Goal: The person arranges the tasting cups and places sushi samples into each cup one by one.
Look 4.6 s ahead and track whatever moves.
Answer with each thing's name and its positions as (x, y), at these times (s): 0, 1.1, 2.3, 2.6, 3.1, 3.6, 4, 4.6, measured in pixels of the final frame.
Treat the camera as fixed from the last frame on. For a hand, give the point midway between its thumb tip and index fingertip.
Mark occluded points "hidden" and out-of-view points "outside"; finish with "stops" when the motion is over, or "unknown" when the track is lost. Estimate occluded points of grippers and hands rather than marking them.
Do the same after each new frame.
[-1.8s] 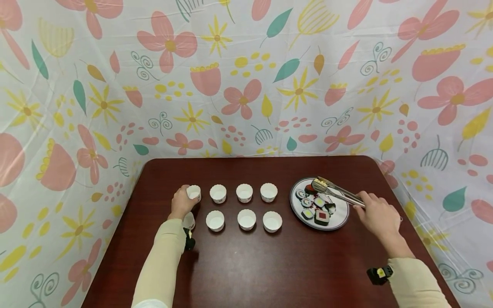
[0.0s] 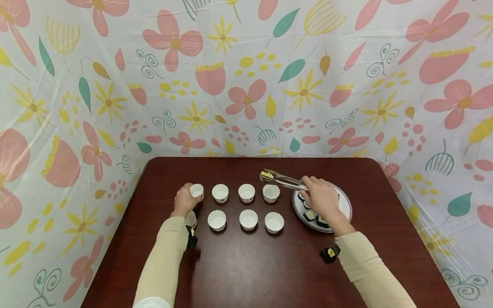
metal tongs: (293, 184) (250, 182) (223, 182) (220, 183) (217, 186) (217, 188) (217, 187) (222, 186)
yellow-topped sushi piece: (267, 176) (226, 179) (200, 180) (197, 182) (195, 184) (195, 187) (194, 193) (194, 193)
right hand: (309, 186) (266, 184) (238, 183) (234, 185) (232, 188) (231, 189) (231, 188) (237, 187)

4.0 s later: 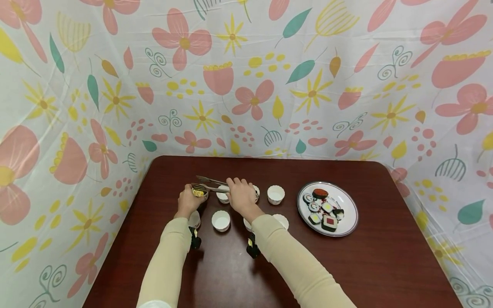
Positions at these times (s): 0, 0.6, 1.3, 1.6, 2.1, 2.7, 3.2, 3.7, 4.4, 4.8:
metal tongs: (222, 187) (227, 187) (239, 185) (249, 184) (277, 190) (308, 197) (339, 205) (361, 218) (372, 231) (371, 232)
right hand: (236, 189) (242, 188) (254, 186) (264, 185) (292, 191) (324, 200) (356, 211) (380, 227) (391, 240) (389, 241)

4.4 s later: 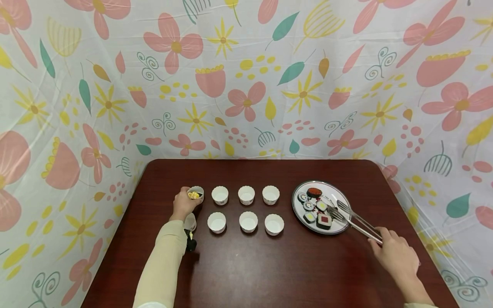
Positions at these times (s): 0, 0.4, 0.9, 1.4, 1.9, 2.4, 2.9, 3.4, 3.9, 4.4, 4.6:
metal tongs: (364, 228) (363, 228) (363, 228) (363, 227) (365, 226) (364, 225) (365, 224) (362, 222) (360, 220) (356, 217) (350, 214)
dark seaweed sushi roll: (333, 212) (333, 212) (333, 211) (333, 210) (335, 209) (334, 208) (335, 207) (333, 206) (331, 204) (327, 201) (322, 199)
left hand: (204, 194) (204, 194) (203, 193) (203, 193) (204, 188) (213, 182) (228, 185) (232, 191) stops
right hand: (383, 235) (380, 236) (380, 235) (381, 235) (382, 234) (382, 233) (383, 233) (381, 231) (379, 229) (373, 225) (367, 222)

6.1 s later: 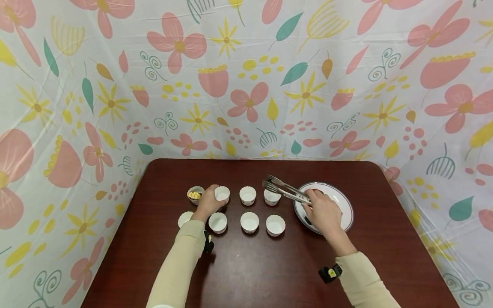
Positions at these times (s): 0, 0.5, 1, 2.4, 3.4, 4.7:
metal tongs: (296, 194) (274, 191) (255, 193) (246, 195) (263, 195) (315, 203)
dark seaweed sushi roll: (268, 183) (247, 181) (229, 187) (220, 193) (220, 198) (220, 198)
right hand: (312, 199) (288, 194) (270, 195) (263, 199) (278, 199) (332, 210)

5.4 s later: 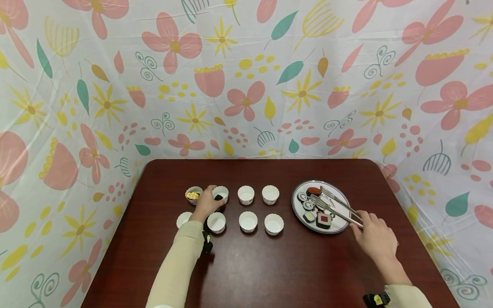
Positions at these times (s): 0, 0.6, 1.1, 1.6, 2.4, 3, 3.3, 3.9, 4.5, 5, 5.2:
metal tongs: (346, 212) (351, 216) (351, 217) (351, 216) (352, 216) (355, 217) (355, 216) (355, 214) (353, 214) (349, 213) (346, 211)
sushi roll with yellow-green center: (320, 206) (320, 206) (321, 205) (322, 204) (323, 202) (327, 201) (327, 201) (326, 199) (324, 198) (320, 197) (317, 194)
right hand: (363, 220) (367, 224) (368, 226) (368, 227) (369, 226) (372, 225) (372, 225) (373, 223) (370, 223) (366, 222) (363, 220)

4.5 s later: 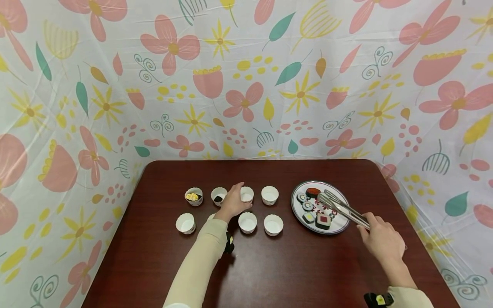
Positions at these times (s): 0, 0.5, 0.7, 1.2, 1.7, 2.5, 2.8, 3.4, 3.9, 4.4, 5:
metal tongs: (352, 214) (349, 213) (346, 211) (332, 204) (314, 198) (290, 197) (284, 197) (276, 197) (271, 198) stops
sushi roll with yellow-green center: (323, 198) (319, 197) (316, 195) (303, 189) (286, 185) (263, 186) (259, 187) (251, 189) (246, 193) stops
right hand: (369, 223) (365, 222) (363, 220) (351, 211) (331, 205) (308, 202) (302, 202) (293, 201) (289, 203) stops

